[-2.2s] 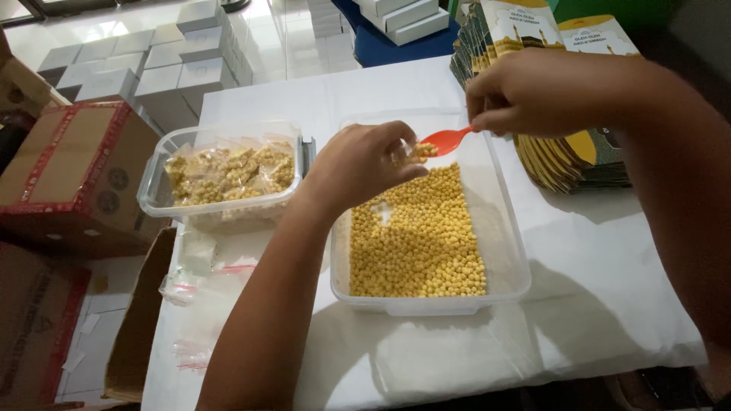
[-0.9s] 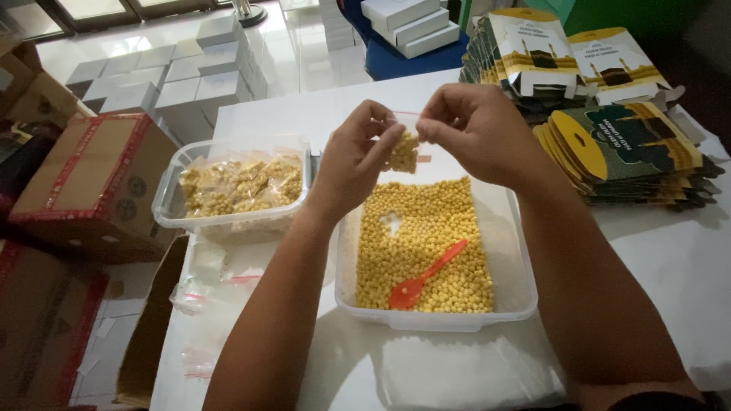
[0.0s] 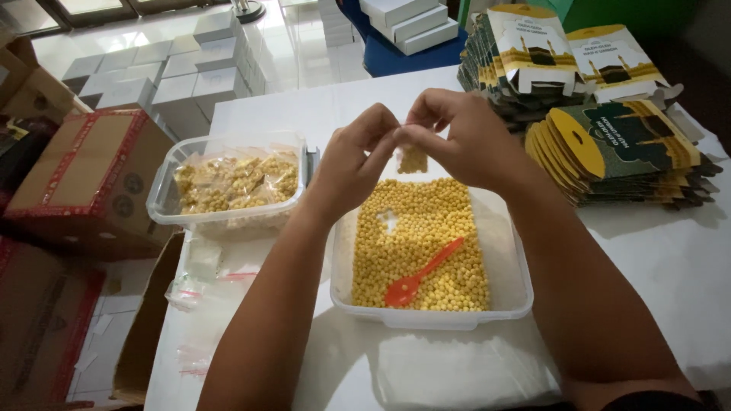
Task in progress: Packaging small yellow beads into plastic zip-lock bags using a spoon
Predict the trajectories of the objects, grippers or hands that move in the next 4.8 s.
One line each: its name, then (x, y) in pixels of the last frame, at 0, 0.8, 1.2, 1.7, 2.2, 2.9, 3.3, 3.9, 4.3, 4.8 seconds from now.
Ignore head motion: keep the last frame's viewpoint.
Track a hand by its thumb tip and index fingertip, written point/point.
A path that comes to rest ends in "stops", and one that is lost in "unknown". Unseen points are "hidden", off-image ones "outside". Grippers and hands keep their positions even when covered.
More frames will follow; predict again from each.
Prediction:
small clear zip-lock bag: (411, 153) (268, 148) hidden hidden hidden hidden hidden hidden hidden hidden
small clear zip-lock bag: hidden hidden hidden (186, 351) (202, 375) (391, 154) (400, 147) (401, 119) (395, 144) (408, 140)
left hand: (400, 128)/(399, 137) (286, 111)/(280, 104) (180, 210)/(188, 201) (211, 346)/(202, 329) (218, 379)/(196, 382) (399, 143)/(381, 156) (383, 127)/(359, 115) (412, 139)/(387, 153) (392, 133)/(390, 158) (398, 146)/(387, 166)
right hand: (401, 133)/(409, 135) (404, 136)/(419, 149) (402, 150)/(419, 165) (408, 147)/(428, 158) (408, 148)/(428, 156) (404, 154)/(409, 156) (408, 146)/(403, 148) (395, 139)/(407, 145) (398, 143)/(405, 160) (423, 142)/(440, 159)

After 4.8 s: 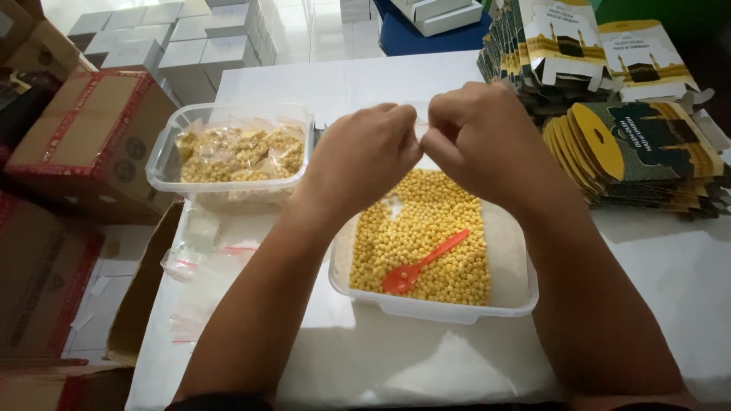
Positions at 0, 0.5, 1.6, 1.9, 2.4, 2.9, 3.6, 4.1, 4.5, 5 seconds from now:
orange plastic spoon: (418, 265) (418, 265) (418, 265) (417, 268) (384, 223) (398, 252) (467, 153) (457, 148) (412, 246) (425, 234)
small clear zip-lock bag: (420, 127) (432, 114) (421, 129) (420, 142) (403, 158) (402, 149) (400, 166) (400, 167) (403, 145) (402, 143)
left hand: (409, 132)/(396, 153) (434, 160)/(436, 86) (433, 141)/(422, 123) (430, 154)/(425, 134) (411, 167)/(406, 155) (415, 167)/(410, 142) (419, 187)/(415, 163) (418, 183)/(415, 166) (417, 146)/(405, 133) (417, 159)/(407, 136)
right hand: (436, 130)/(452, 149) (440, 126)/(439, 137) (433, 134)/(448, 152) (426, 248)/(429, 245) (420, 215)/(417, 213) (411, 235)/(428, 243) (496, 146)/(519, 155) (479, 145)/(509, 154) (420, 229)/(431, 238) (446, 220)/(456, 223)

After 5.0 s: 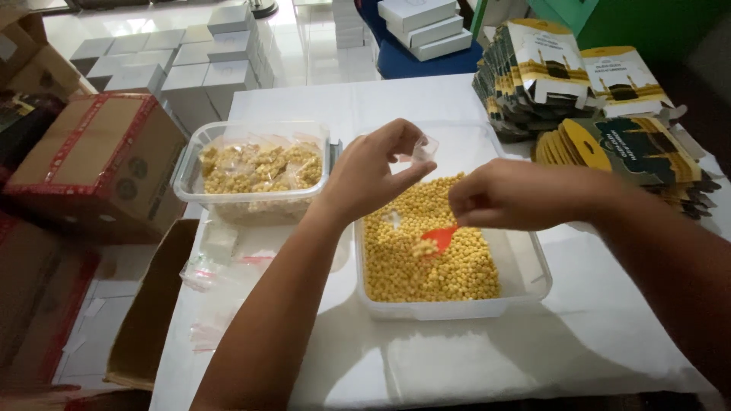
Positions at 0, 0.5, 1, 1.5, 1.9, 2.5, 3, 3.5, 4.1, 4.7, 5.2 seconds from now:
orange plastic spoon: (443, 235) (490, 160) (468, 152) (425, 254) (424, 277) (487, 163) (475, 159) (475, 157) (434, 276) stops
small clear zip-lock bag: (419, 153) (420, 174) (420, 177) (418, 154) (417, 146) (419, 172) (419, 176) (421, 177) (422, 160) (417, 153) (422, 166)
left hand: (434, 167)/(423, 147) (437, 189)/(427, 170) (438, 192)/(429, 174) (429, 157)/(417, 143) (429, 154)/(420, 137) (437, 187)/(428, 167) (437, 192)/(432, 173) (439, 195)/(431, 172) (434, 169)/(423, 150) (436, 149)/(416, 140) (424, 137)/(423, 155)
right hand: (460, 223)/(468, 226) (509, 156)/(523, 161) (490, 135)/(511, 146) (442, 242)/(444, 245) (434, 264)/(439, 270) (508, 159)/(516, 165) (496, 151)/(507, 161) (493, 147)/(503, 157) (443, 259)/(449, 265) (428, 134)/(434, 140) (419, 139)/(428, 149)

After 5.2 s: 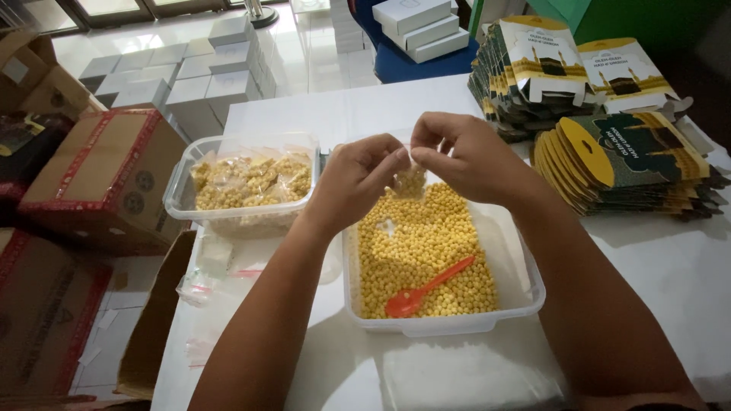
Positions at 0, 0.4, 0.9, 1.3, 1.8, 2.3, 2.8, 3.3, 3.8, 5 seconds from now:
small clear zip-lock bag: (409, 176) (407, 165) (411, 140) (287, 153) hidden hidden hidden hidden hidden hidden
small clear zip-lock bag: hidden hidden hidden hidden hidden (211, 362) (201, 398) (417, 182) (412, 169) (424, 147)
left hand: (407, 148)/(409, 165) (394, 142)/(399, 157) (406, 158)/(401, 144) (287, 141)/(272, 118) (250, 125)/(256, 121) (222, 362)/(226, 334) (218, 386)/(222, 370) (404, 177)/(404, 183) (409, 163)/(406, 165) (420, 138)/(425, 144)
right hand: (405, 149)/(415, 158) (423, 140)/(425, 150) (431, 113)/(430, 154) (432, 108)/(428, 152) (430, 110)/(427, 157) (431, 110)/(435, 159) (432, 112)/(433, 157) (419, 206)/(422, 184) (423, 176)/(416, 174) (416, 146)/(425, 153)

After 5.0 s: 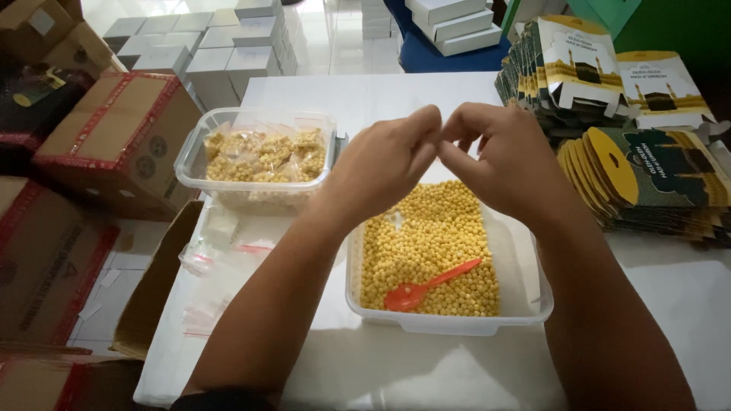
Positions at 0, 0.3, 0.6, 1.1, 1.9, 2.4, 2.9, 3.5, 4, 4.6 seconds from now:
orange plastic spoon: (426, 287) (426, 287) (426, 287) (426, 287) (426, 287) (426, 287) (421, 295) (399, 277) (431, 243) (498, 158)
small clear zip-lock bag: (440, 143) (442, 138) (450, 138) (442, 133) (450, 150) (431, 144) (423, 143) (431, 151) (424, 153) (431, 170)
left hand: (437, 132)/(441, 139) (432, 141)/(431, 142) (443, 137)/(435, 147) (445, 157)/(457, 112) (459, 152)/(469, 130) (456, 159)/(449, 130) (446, 155)/(443, 131) (442, 167)/(445, 132) (442, 169)/(443, 139) (454, 193)/(448, 163)
right hand: (431, 140)/(440, 148) (445, 141)/(458, 154) (444, 138)/(455, 149) (453, 130)/(459, 145) (455, 130)/(469, 149) (475, 134)/(493, 140) (437, 284)/(448, 280) (405, 265)/(414, 272) (449, 228)/(456, 236) (524, 153)/(535, 156)

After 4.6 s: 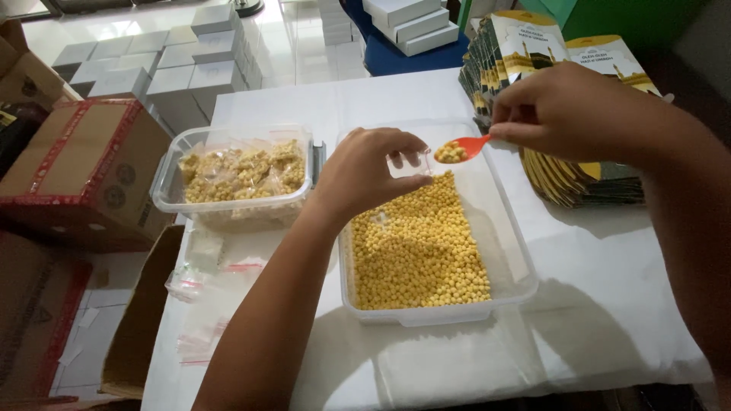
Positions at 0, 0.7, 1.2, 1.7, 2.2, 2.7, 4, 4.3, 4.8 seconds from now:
orange plastic spoon: (471, 145) (459, 143) (416, 264) (421, 240) (481, 148) (457, 137) (443, 205) (479, 141) (461, 139)
small clear zip-lock bag: (409, 163) (412, 167) (402, 136) (403, 141) (408, 156) (410, 160) (401, 149) (409, 158) (407, 161)
left hand: (434, 183)/(425, 155) (434, 186)/(428, 158) (425, 150)/(410, 121) (425, 152)/(418, 125) (432, 176)/(422, 149) (431, 181)/(422, 151) (431, 159)/(414, 142) (432, 178)/(422, 155) (431, 178)/(421, 155)
right hand: (493, 138)/(504, 139) (488, 125)/(506, 139) (438, 248)/(443, 253) (440, 223)/(444, 231) (507, 139)/(524, 149) (481, 118)/(500, 132) (460, 195)/(468, 209) (504, 131)/(514, 134) (484, 129)/(497, 133)

